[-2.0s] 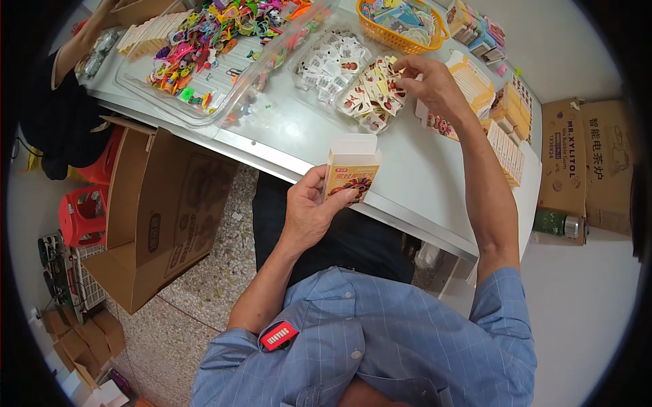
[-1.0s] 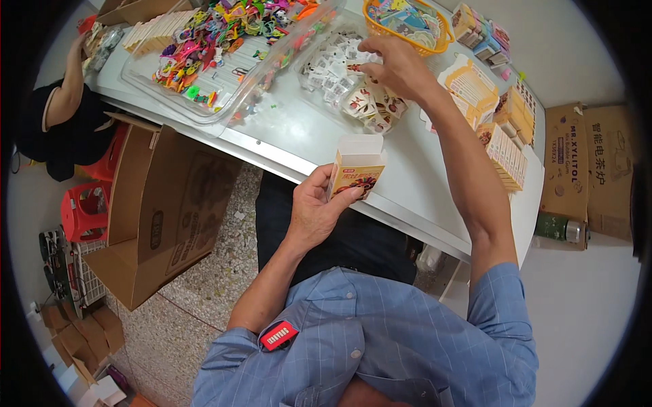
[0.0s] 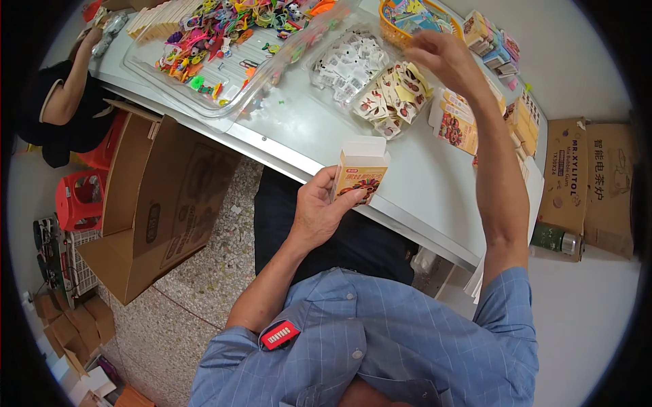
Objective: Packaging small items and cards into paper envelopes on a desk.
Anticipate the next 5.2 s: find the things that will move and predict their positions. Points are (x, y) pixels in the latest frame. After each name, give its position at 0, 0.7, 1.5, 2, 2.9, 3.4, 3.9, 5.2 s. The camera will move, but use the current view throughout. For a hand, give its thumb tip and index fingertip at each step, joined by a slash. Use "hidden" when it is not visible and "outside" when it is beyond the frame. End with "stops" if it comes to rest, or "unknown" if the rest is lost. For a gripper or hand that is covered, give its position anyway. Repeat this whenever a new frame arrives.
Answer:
small yellow printed carton: (361, 176) (348, 172) (340, 137) (324, 115) (329, 119) (369, 148) (370, 160) (412, 180)
orange plastic toy: (322, 6) (322, 6) (322, 6) (320, 12) outside (392, 134) (376, 156) (407, 179)
small white sachet: hidden (353, 65) (348, 105) hidden hidden hidden hidden hidden
left hand: (359, 193)/(356, 172) (349, 187)/(345, 167) (345, 155)/(338, 132) (334, 135)/(328, 115) (336, 135)/(331, 117) (366, 164)/(364, 142) (374, 176)/(373, 154) (399, 178)/(403, 166)
right hand: (405, 59)/(410, 55) (356, 67)/(364, 64) (363, 106)/(360, 92) (326, 4)/outside (366, 7)/(356, 9) (412, 139)/(409, 133) (400, 173)/(390, 157) (422, 184)/(417, 170)

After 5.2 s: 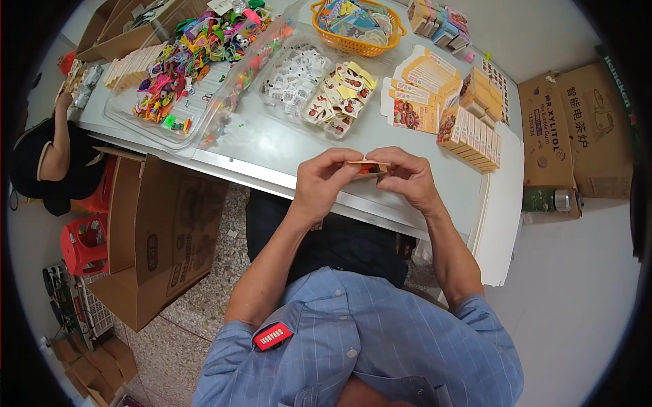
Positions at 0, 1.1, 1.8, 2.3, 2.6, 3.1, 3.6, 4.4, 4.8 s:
small yellow printed carton: (365, 169) (365, 182) (368, 176) (367, 168) (370, 172) (485, 185) stops
small yellow printed carton: (413, 113) (413, 113) (413, 113) (413, 113) (413, 113) (413, 113) (413, 113) (405, 103) (401, 98)
left hand: (355, 170)/(358, 158) (359, 177)/(359, 164) (359, 178)/(364, 168) (357, 179)/(363, 165) (358, 169)/(357, 153) (370, 180)/(366, 166) (365, 181)/(362, 170) unknown
right hand: (382, 172)/(373, 159) (381, 177)/(378, 167) (383, 176)/(379, 169) (377, 180)/(376, 166) (382, 186)/(392, 155) (488, 185)/(496, 194) (432, 150)/(442, 130) (416, 113)/(409, 78) (409, 101)/(417, 83)

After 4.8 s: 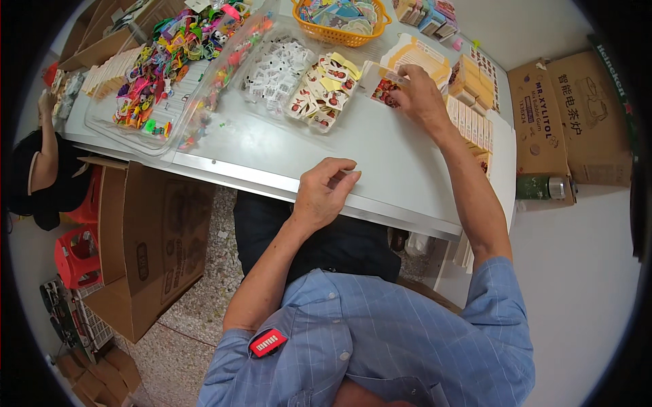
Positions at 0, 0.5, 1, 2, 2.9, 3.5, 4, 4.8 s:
small yellow printed carton: (387, 88) (339, 178) (331, 194) (334, 263) (337, 269) (335, 267) (331, 247) (299, 195)
left hand: (356, 176)/(353, 167) (360, 208)/(357, 142) (332, 192)/(310, 166) (324, 254)/(322, 240) (327, 257)/(331, 252) (326, 256)/(328, 250) (316, 261)/(303, 234) (298, 199)/(294, 183)
right hand: (396, 91)/(403, 72) (357, 161)/(354, 147) (341, 192)/(330, 182) (345, 252)/(343, 240) (350, 256)/(344, 251) (348, 256)/(342, 251) (348, 256)/(344, 242) (354, 38)/(359, 21)

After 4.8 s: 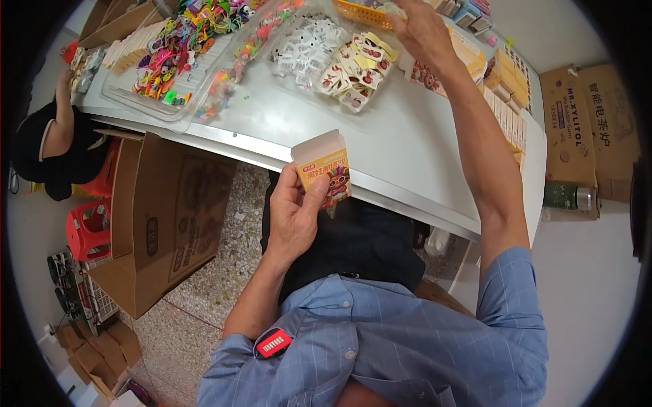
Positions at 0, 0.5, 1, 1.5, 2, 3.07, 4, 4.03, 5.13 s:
small yellow printed carton: (325, 175) (336, 159) (340, 159) (356, 162) (360, 176) (345, 162) (348, 162) (346, 162) (328, 148)
cartoon picture card: hidden hidden outside (380, 82) (367, 129) (346, 143) (343, 141) (340, 141) (327, 129)
left hand: (324, 179)/(321, 162) (332, 165)/(328, 149) (338, 164)/(333, 148) (356, 176)/(345, 150) (358, 186)/(349, 158) (342, 175)/(333, 152) (349, 174)/(339, 148) (348, 174)/(338, 148) unknown
right hand: (390, 19)/(396, 4) (376, 2)/outside outside (412, 61)/(407, 36) (399, 114)/(402, 100) (379, 73)/(386, 72) (368, 144)/(362, 133) (366, 144)/(359, 133) (337, 37)/(334, 31)

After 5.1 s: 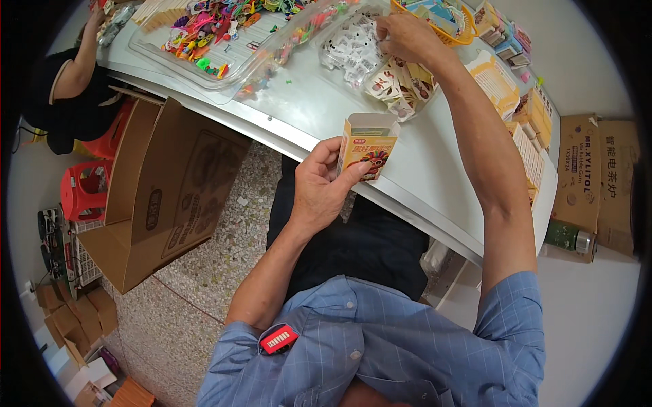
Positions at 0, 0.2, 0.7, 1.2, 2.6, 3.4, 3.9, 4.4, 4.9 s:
small yellow printed carton: (368, 153) (365, 150) (351, 104) (336, 81) (344, 82) (344, 86) stops
small white sachet: hidden hidden hidden hidden hidden hidden (368, 42) (341, 72) (348, 58)
right hand: (388, 42)/(385, 35) (388, 42)/(388, 37) (387, 43)/(389, 39) (384, 38)/(383, 34) (391, 40)/(388, 28) (376, 29)/(376, 23) (371, 32)/(371, 30) (361, 55)/(359, 49) (366, 60)/(362, 41)

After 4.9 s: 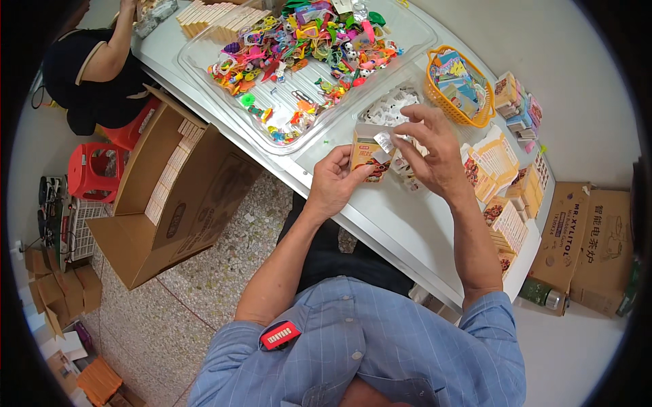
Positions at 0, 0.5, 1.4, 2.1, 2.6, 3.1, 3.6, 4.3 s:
small yellow printed carton: (371, 157) (371, 154) hidden (377, 164) (380, 161) (381, 158) (380, 157) (381, 176)
small white sachet: (384, 141) (380, 164) (370, 193) (396, 150) hidden hidden hidden hidden
right hand: (398, 145)/(399, 130) (386, 153)/(387, 143) (375, 201)/(379, 187) (398, 153)/(400, 143) (405, 80)/(407, 72) (370, 33)/(373, 32) (383, 34)/(384, 44) (412, 177)/(407, 168)

